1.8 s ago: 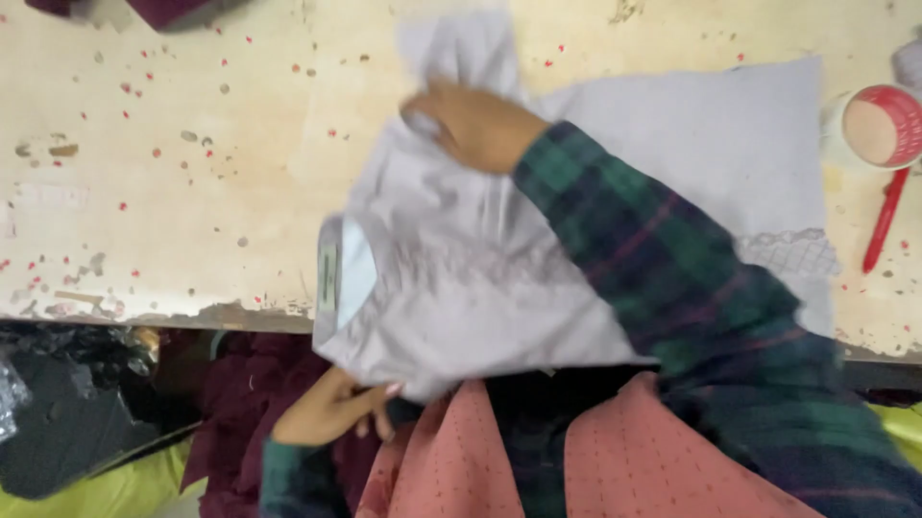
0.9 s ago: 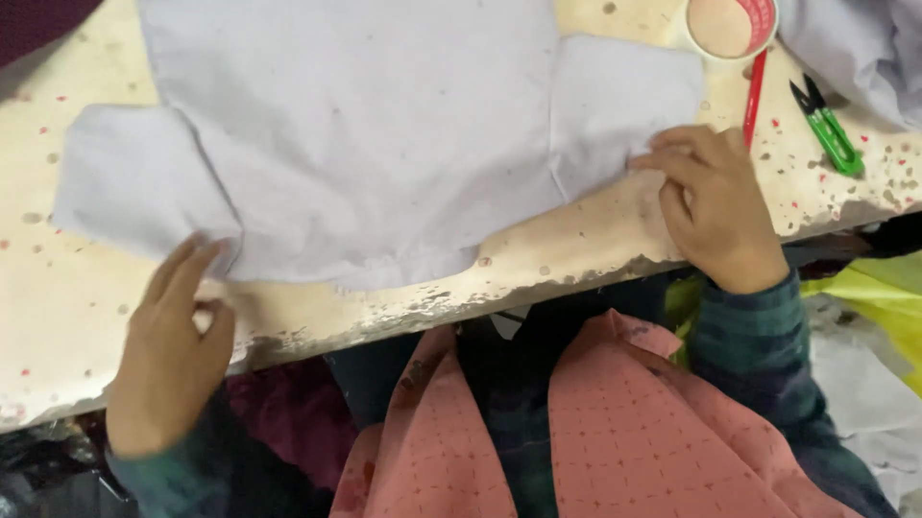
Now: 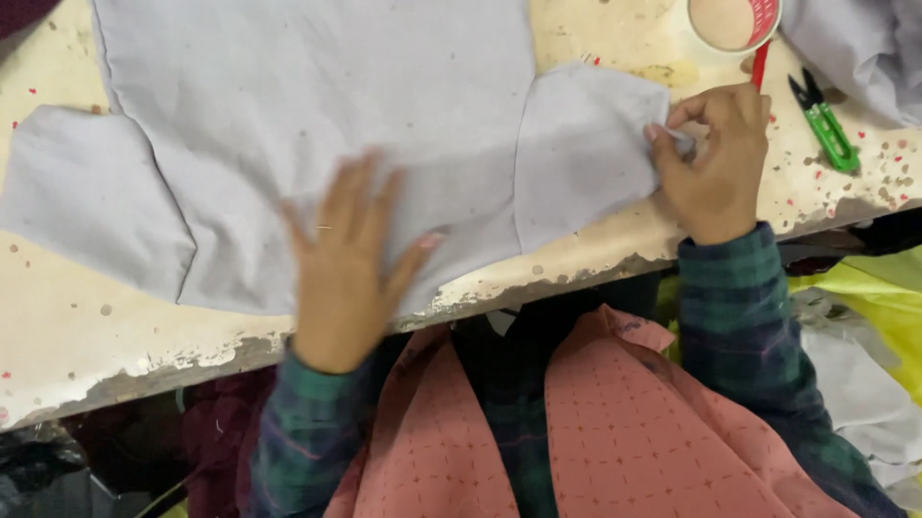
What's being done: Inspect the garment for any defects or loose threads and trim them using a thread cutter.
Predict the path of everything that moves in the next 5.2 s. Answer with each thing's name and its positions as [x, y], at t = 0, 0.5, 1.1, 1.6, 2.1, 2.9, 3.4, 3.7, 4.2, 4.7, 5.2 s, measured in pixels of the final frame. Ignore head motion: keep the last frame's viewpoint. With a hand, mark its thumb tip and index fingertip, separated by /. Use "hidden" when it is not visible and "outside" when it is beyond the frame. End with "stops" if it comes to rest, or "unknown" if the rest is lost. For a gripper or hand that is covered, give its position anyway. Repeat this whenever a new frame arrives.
lavender short-sleeved shirt: [324, 122] [337, 127] [348, 144] [362, 180] [354, 159] [483, 124] [478, 139] [462, 136] [471, 140] [439, 127] [443, 126]
left hand: [442, 246]/[401, 169] [495, 262]/[475, 192] [515, 272]/[489, 196] [182, 302]/[136, 261] [148, 241]/[109, 192] [527, 249]/[547, 229] [479, 288]/[434, 232] [440, 274]/[409, 238] [440, 281]/[382, 243] [448, 280]/[412, 226] [407, 250]/[418, 199]
right hand: [658, 126]/[677, 128] [663, 166]/[639, 136] [555, 190]/[569, 116] [501, 231]/[489, 156] [505, 236]/[490, 165] [576, 225]/[594, 139] [619, 169]/[686, 101] [563, 202]/[561, 152] [453, 279]/[471, 235] [452, 117]/[462, 123] [454, 101]/[462, 106]

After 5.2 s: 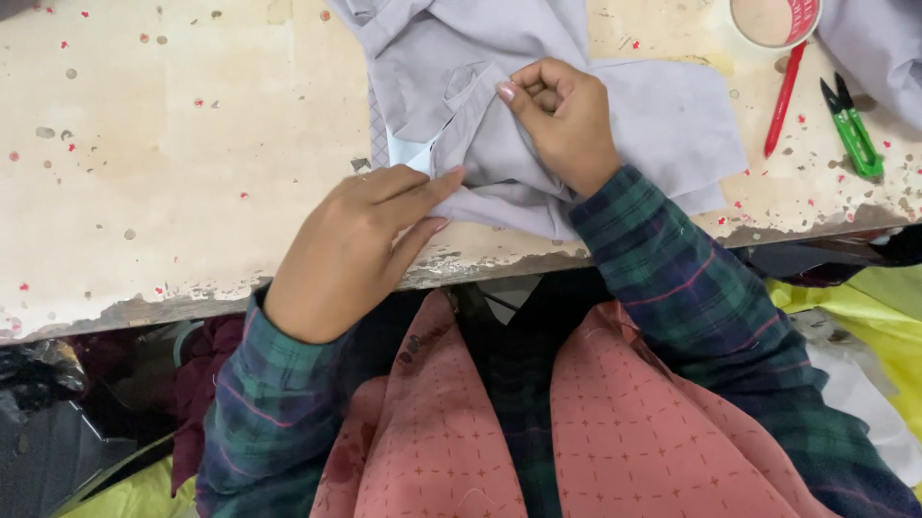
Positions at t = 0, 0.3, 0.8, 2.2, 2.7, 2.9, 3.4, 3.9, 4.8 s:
lavender short-sleeved shirt: [490, 108] [487, 102] [528, 93] [541, 98] [541, 81] [538, 80] [538, 87] [535, 100] [488, 131]
left hand: [444, 221]/[461, 173] [447, 213]/[453, 203] [471, 214]/[457, 229] [488, 213]/[489, 215] [491, 149]/[476, 140] [477, 170]/[476, 155] [463, 198]/[458, 186] [560, 218]/[544, 248] [445, 277]/[448, 280]
right hand: [500, 87]/[506, 94] [503, 87]/[509, 94] [495, 210]/[479, 215] [589, 225]/[596, 224] [591, 204]/[607, 196] [603, 197]/[615, 197] [591, 212]/[628, 212] [592, 245]/[595, 252] [690, 247]/[748, 256]

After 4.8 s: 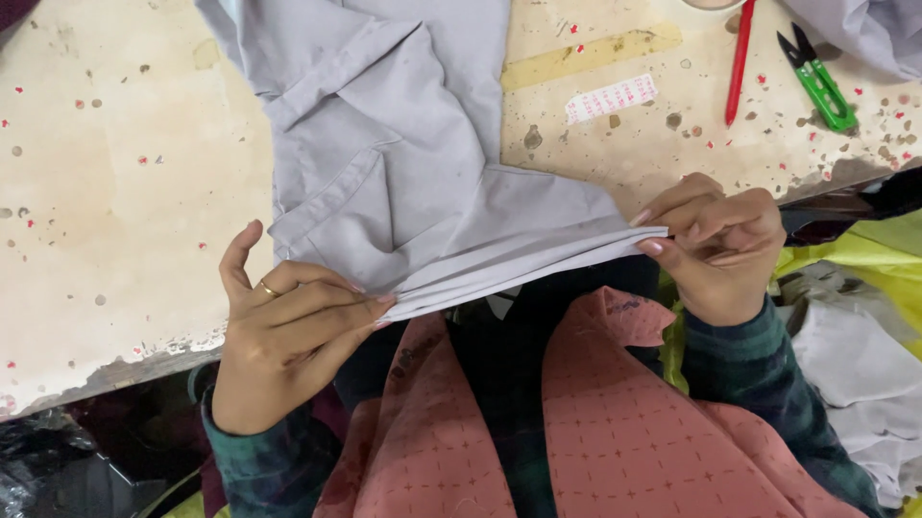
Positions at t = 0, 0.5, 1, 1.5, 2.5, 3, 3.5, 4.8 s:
lavender short-sleeved shirt: [403, 151] [332, 189] [239, 189] [331, 256] [294, 247] [336, 282] [265, 104] [435, 111]
left hand: [382, 309]/[385, 311] [201, 337]/[205, 332] outside [58, 400]/[58, 392] [2, 419]/[19, 419] outside unknown
right hand: [641, 237]/[700, 241] [524, 186]/[507, 125] [746, 13]/[738, 25] [485, 33]/[477, 3] outside unknown

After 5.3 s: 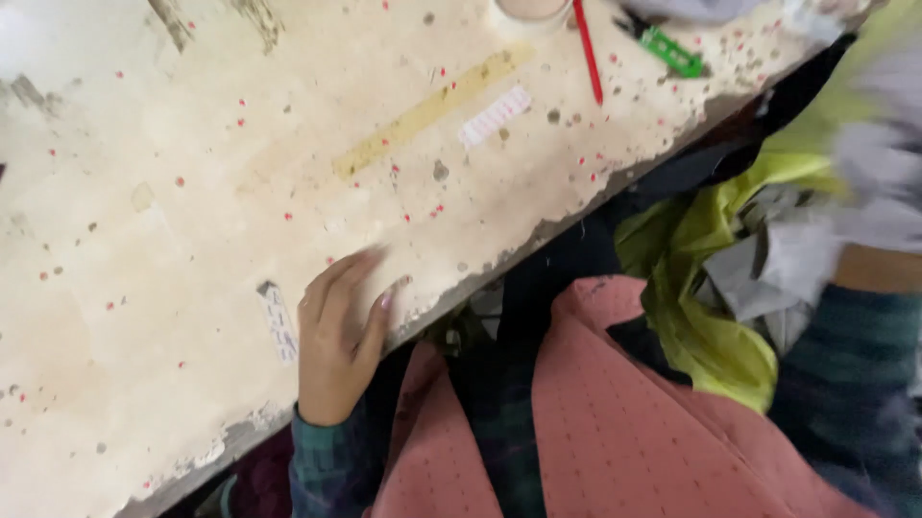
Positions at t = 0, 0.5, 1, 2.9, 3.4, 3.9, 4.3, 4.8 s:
lavender garment with pale blue lining: hidden outside outside [105, 420] [135, 112] [219, 257] [238, 240] [230, 241]
left hand: [385, 299]/[379, 260] [386, 292]/[373, 251] [192, 189]/[164, 159] [203, 471]/[201, 457] outside [218, 420]/[215, 408] [175, 370]/[197, 382] [173, 376]/[188, 373]

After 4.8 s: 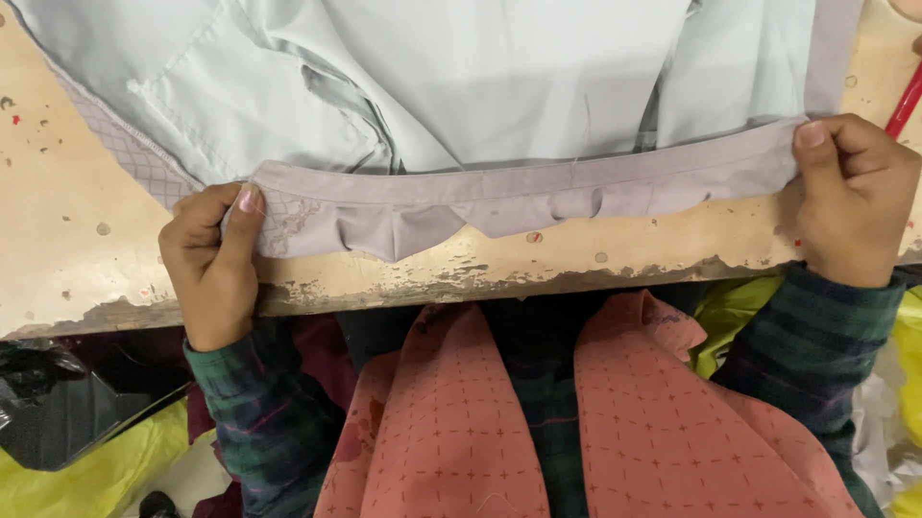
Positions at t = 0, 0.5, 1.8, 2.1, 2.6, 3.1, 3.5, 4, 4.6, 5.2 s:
lavender garment with pale blue lining: [461, 94] [463, 89] [459, 77] [456, 75] [456, 67] [460, 35] [425, 3] outside outside outside
green thread cutter: outside outside outside outside outside outside [793, 103] [657, 95] [602, 121] [598, 120]
left hand: [253, 194]/[266, 196] [251, 190]/[258, 186] [240, 175]/[254, 179] [239, 175]/[254, 181] [246, 171]/[259, 185] [627, 129]/[616, 113] [634, 82]/[619, 110] [560, 27]/[567, 48] [569, 60]/[566, 97] [569, 59]/[566, 94]
right hand: [805, 117]/[797, 151] [815, 117]/[809, 171] [806, 111]/[772, 146] [788, 120]/[766, 133] [831, 66]/[833, 63] outside [774, 125]/[729, 93] [624, 113]/[613, 98] [601, 145]/[590, 124] [600, 143]/[588, 121]

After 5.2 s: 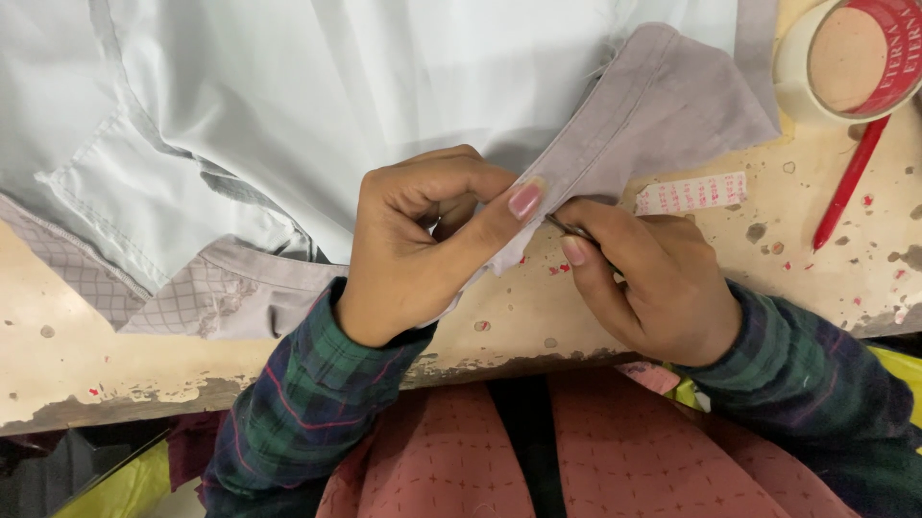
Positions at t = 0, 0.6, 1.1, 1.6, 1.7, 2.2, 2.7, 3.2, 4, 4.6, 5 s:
lavender garment with pale blue lining: [346, 122] [342, 127] [341, 128] [339, 131] stops
green thread cutter: [572, 230] [578, 233] [607, 235] [575, 238] [574, 239] [574, 238] [574, 237] [578, 237] [573, 238] [527, 306] [542, 259]
left hand: [534, 190]/[534, 219] [535, 193]/[541, 221] [541, 195]/[551, 217] [539, 193]/[543, 211] [537, 194]/[544, 213] [539, 195]/[541, 213] [537, 194]/[539, 219] [541, 199]/[541, 230] [543, 199]/[548, 214] [542, 184]/[549, 201] [540, 196]/[548, 198]
right hand: [577, 245]/[564, 218] [578, 243]/[569, 217] [587, 228]/[571, 230] [578, 248]/[561, 223] [577, 248]/[561, 223] [578, 247]/[562, 219] [578, 243]/[562, 219] [575, 244]/[564, 226] [578, 243]/[565, 224] [533, 262]/[523, 263] [549, 271]/[534, 246]

